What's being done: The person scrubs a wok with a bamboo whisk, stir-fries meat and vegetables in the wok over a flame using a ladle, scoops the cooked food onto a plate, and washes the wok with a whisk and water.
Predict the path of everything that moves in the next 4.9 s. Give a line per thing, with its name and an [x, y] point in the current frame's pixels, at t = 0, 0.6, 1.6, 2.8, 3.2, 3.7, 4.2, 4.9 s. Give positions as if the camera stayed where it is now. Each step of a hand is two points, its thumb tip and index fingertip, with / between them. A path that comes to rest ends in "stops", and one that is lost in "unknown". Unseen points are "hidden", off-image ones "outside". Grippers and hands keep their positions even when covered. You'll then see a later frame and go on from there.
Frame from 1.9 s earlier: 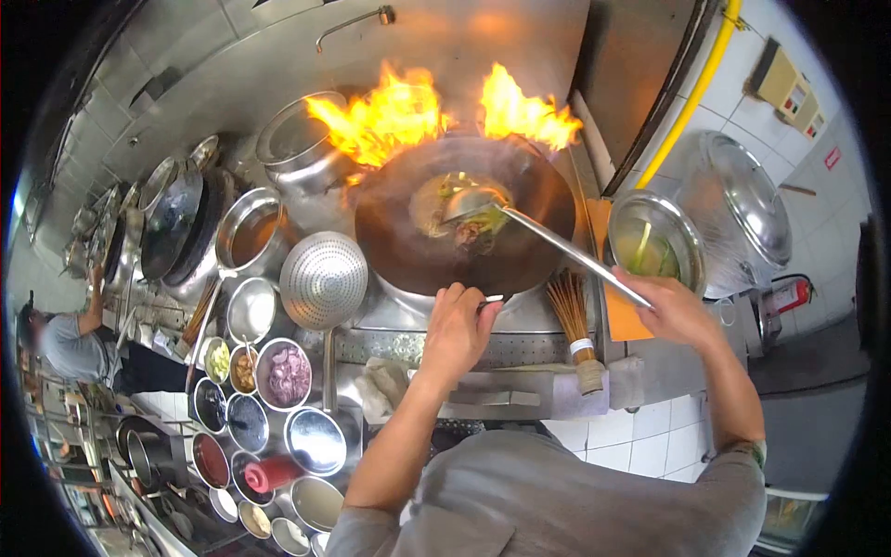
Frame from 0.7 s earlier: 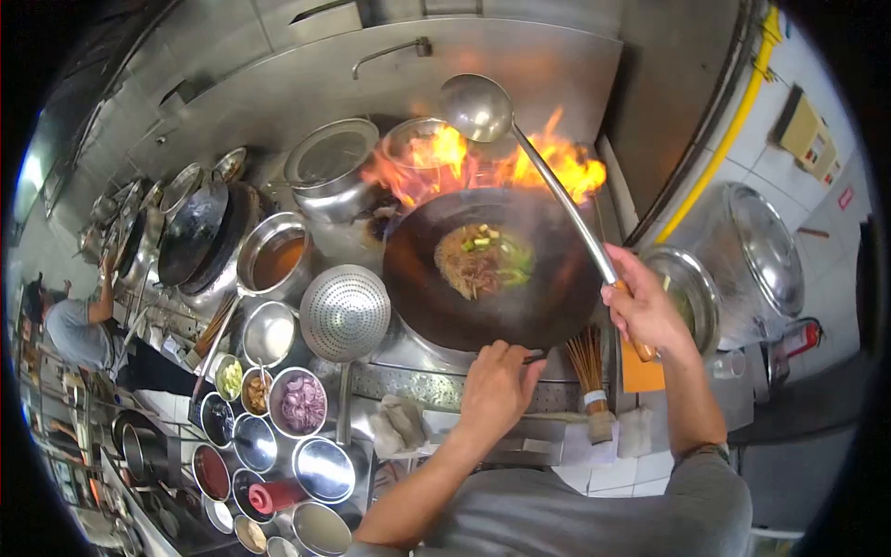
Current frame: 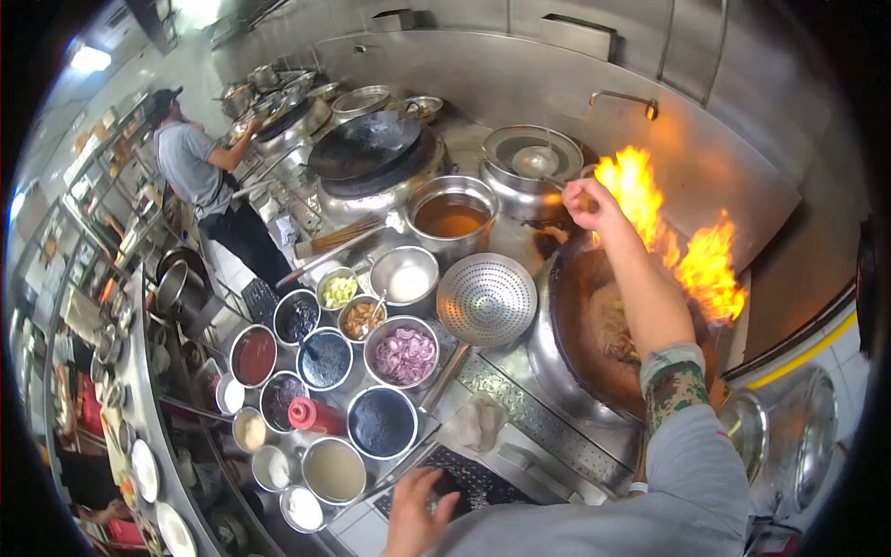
long steel ladle with wooden handle: [560, 182] [458, 300] [445, 324] [445, 326] [446, 338] [445, 340] stops
left hand: [460, 497]/[443, 473] [395, 392]/[387, 372] [335, 328]/[337, 328] [378, 314]/[387, 296] [365, 418]/[365, 378] [374, 463]/[370, 435] [376, 464]/[372, 437] [366, 476]/[361, 450]
right hand: [567, 195]/[567, 192] [511, 397]/[515, 352] [485, 397]/[484, 364] [477, 401]/[478, 369] [475, 402]/[477, 370] [471, 402]/[474, 369] [472, 403]/[474, 372] [481, 410]/[477, 381]

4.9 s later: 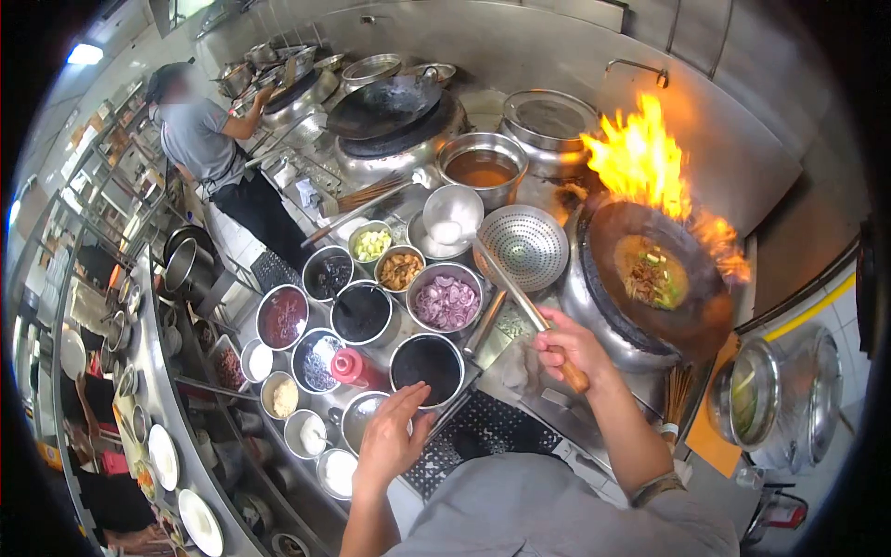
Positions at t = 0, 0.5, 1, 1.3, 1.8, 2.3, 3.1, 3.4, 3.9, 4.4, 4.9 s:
long steel ladle with wooden handle: [503, 278] [660, 298] [715, 327] [725, 330] [719, 330] [720, 321] [505, 277] [495, 278] [608, 278] [719, 326] [723, 330]
crumpled grey cloth: [518, 368] [518, 368] [518, 368] [518, 368] [518, 368] [518, 368] [518, 368] [521, 358] [523, 362] [546, 370] [644, 358]
left hand: [432, 417]/[425, 389] [449, 419]/[445, 392] [615, 407]/[624, 380] [688, 367]/[689, 352] [691, 362]/[685, 358] [685, 374]/[690, 349] [525, 362]/[501, 345] [527, 365]/[512, 346] [532, 374]/[511, 352] [543, 350]/[555, 350] [648, 322]/[658, 337]
right hand: [542, 337]/[533, 313] [688, 380]/[685, 346] [727, 389]/[727, 363] [743, 395]/[739, 369] [730, 399]/[731, 369] [719, 394]/[725, 366] [535, 336]/[531, 308] [530, 334]/[526, 308] [660, 364]/[645, 336] [718, 391]/[728, 364] [720, 409]/[730, 378]

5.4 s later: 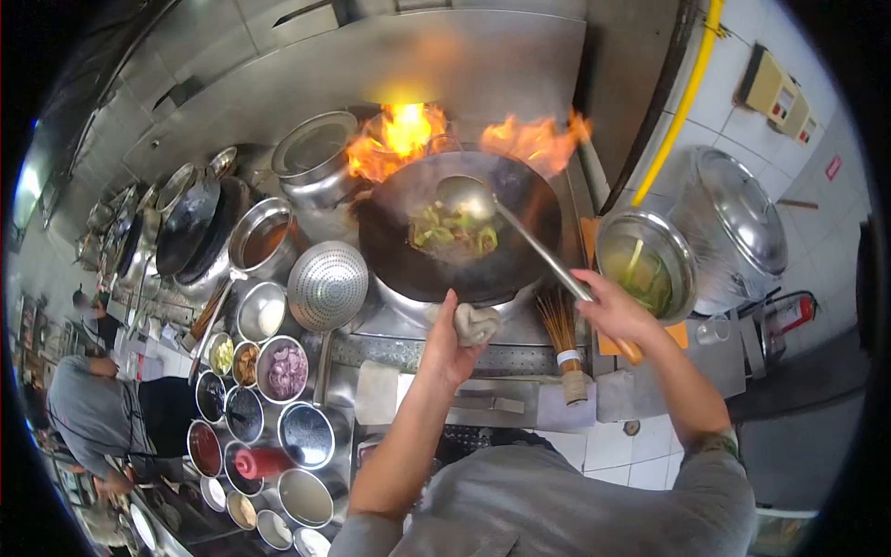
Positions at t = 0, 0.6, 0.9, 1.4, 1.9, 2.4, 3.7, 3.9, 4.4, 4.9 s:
large black wok: [461, 227] [459, 232] [455, 244] [449, 248] [453, 248] [452, 242] [456, 243] [452, 238] [443, 229] [443, 229]
long steel ladle with wooden handle: [537, 249] [549, 252] [548, 262] [559, 272] [557, 271] [556, 264] [547, 246] [551, 273] [381, 213] [295, 254]
crumpled grey cloth: [475, 324] [466, 330] [462, 345] [457, 350] [468, 367] [461, 352] [461, 368] [458, 346] [446, 358] [406, 382]
left hand: [453, 293]/[476, 300] [466, 315]/[475, 311] [458, 322]/[467, 324] [450, 329]/[460, 332] [458, 350]/[475, 347] [454, 338]/[465, 336] [458, 355]/[471, 342] [450, 325]/[461, 328] [423, 328]/[448, 333] [375, 363]/[405, 363]
right hand: [585, 305]/[577, 273] [617, 281]/[595, 256] [637, 295]/[612, 269] [655, 311]/[632, 282] [643, 316]/[618, 287] [652, 319]/[630, 286] [629, 302]/[608, 273] [621, 358]/[616, 326] [441, 287]/[427, 237] [350, 279]/[326, 251]

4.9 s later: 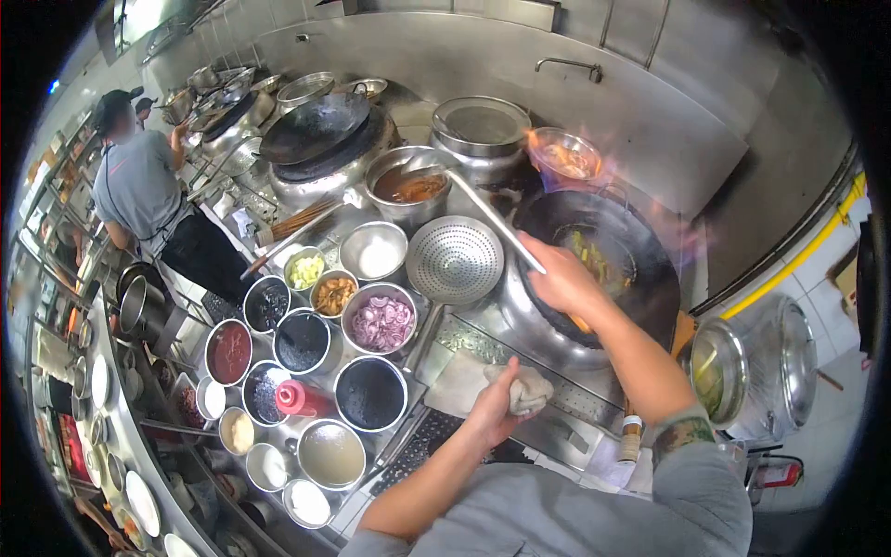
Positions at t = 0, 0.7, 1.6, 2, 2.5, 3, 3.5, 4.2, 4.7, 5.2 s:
large black wok: [599, 265] [612, 270] [614, 282] [614, 287] [618, 284] [613, 261] [447, 412] outside outside outside
long steel ladle with wooden handle: [490, 220] [662, 319] [678, 344] [686, 348] [706, 348] [714, 335] [554, 439] outside outside outside
crumpled grey cloth: [526, 389] [595, 357] [607, 373] [604, 392] [609, 374] [602, 372] [468, 549] outside outside outside
left hand: [512, 359]/[532, 371] [599, 322]/[610, 336] [607, 350]/[613, 357] [609, 374]/[613, 375] [607, 351]/[613, 354] [604, 362]/[601, 356] [462, 546]/[471, 527] outside outside outside
right hand: [534, 273]/[524, 235] [691, 373]/[688, 341] [727, 402]/[719, 370] [734, 402]/[725, 374] [718, 425]/[719, 391] [715, 370]/[712, 366] [628, 488]/[604, 465] outside outside [198, 548]/[186, 544]

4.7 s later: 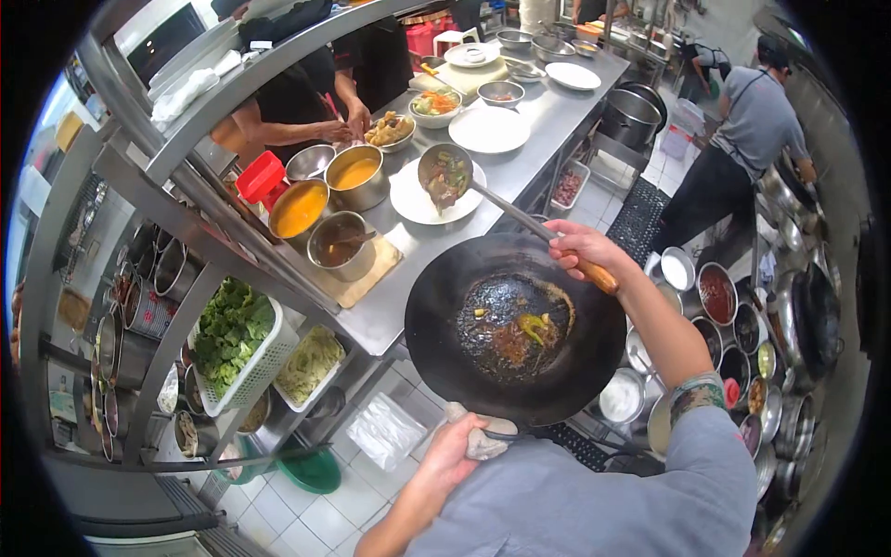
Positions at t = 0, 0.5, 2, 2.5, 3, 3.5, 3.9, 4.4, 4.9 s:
large black wok: [515, 330] [525, 314] [526, 267] [532, 234] [524, 290] [520, 290] [513, 278] [515, 244] [760, 478]
long steel ladle with wooden handle: [511, 212] [510, 210] [572, 305] [569, 283] [491, 223] [480, 222] [477, 234] [585, 232] outside
crumpled grey cloth: [483, 434] [506, 416] [492, 352] [499, 332] [489, 375] [483, 379] [467, 375] [469, 374] [684, 550]
left hand: [483, 421]/[496, 417] [505, 400]/[510, 396] [496, 337]/[501, 323] [512, 333]/[496, 310] [490, 359]/[500, 359] [486, 368]/[493, 362] [469, 366]/[476, 358] [471, 366]/[479, 350] [696, 546]/[697, 548]
right hand: [555, 244]/[545, 231] [557, 250]/[542, 224] [605, 372]/[597, 351] [602, 323]/[595, 312] [526, 277]/[522, 250] [523, 282]/[518, 250] [509, 299]/[508, 263] [567, 388]/[559, 340] outside

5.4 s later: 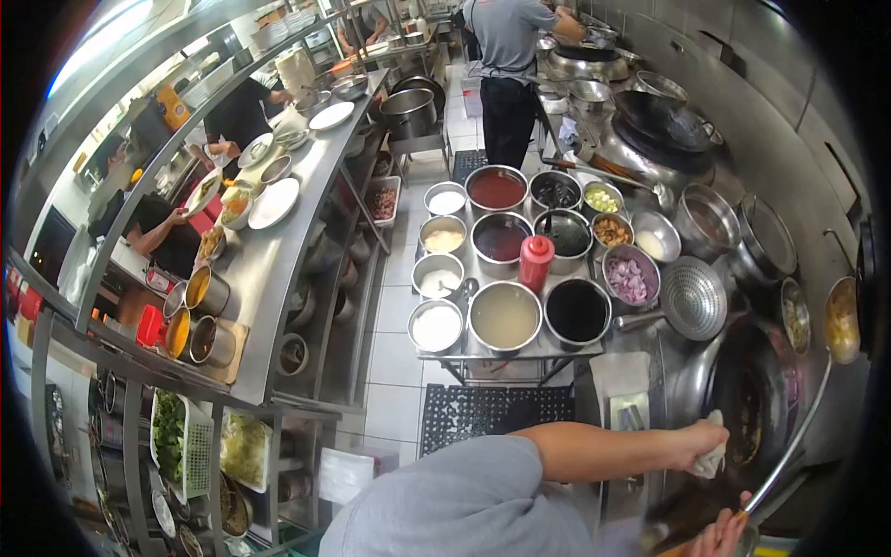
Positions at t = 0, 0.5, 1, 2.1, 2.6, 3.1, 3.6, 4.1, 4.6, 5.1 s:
long steel ladle with wooden handle: [807, 425] [793, 264] [782, 260] [824, 403] [787, 267] [808, 275] [775, 405] [768, 385] [764, 363] [768, 364]
crumpled grey cloth: [710, 448] [689, 400] [641, 370] stops
bamboo whisk: hidden [678, 521] [678, 521] [678, 521] [678, 521] [678, 521] [678, 521] [670, 539] [762, 413] [771, 416]
left hand: [725, 439]/[721, 443] [709, 396]/[695, 400] [645, 384]/[642, 361] [734, 457]/[737, 443] [676, 378]/[691, 355] [707, 346]/[711, 335] [772, 414]/[768, 417] [758, 369]/[755, 371] [749, 342]/[741, 325] [759, 346]/[746, 325]
right hand: [739, 514]/[737, 510] [780, 294]/[784, 290] [773, 274]/[774, 274] [795, 464]/[808, 445] [772, 293]/[776, 290] [820, 302]/[817, 306] [719, 470]/[722, 464] outside/[656, 554] [761, 437]/[761, 434] [771, 441]/[770, 439]

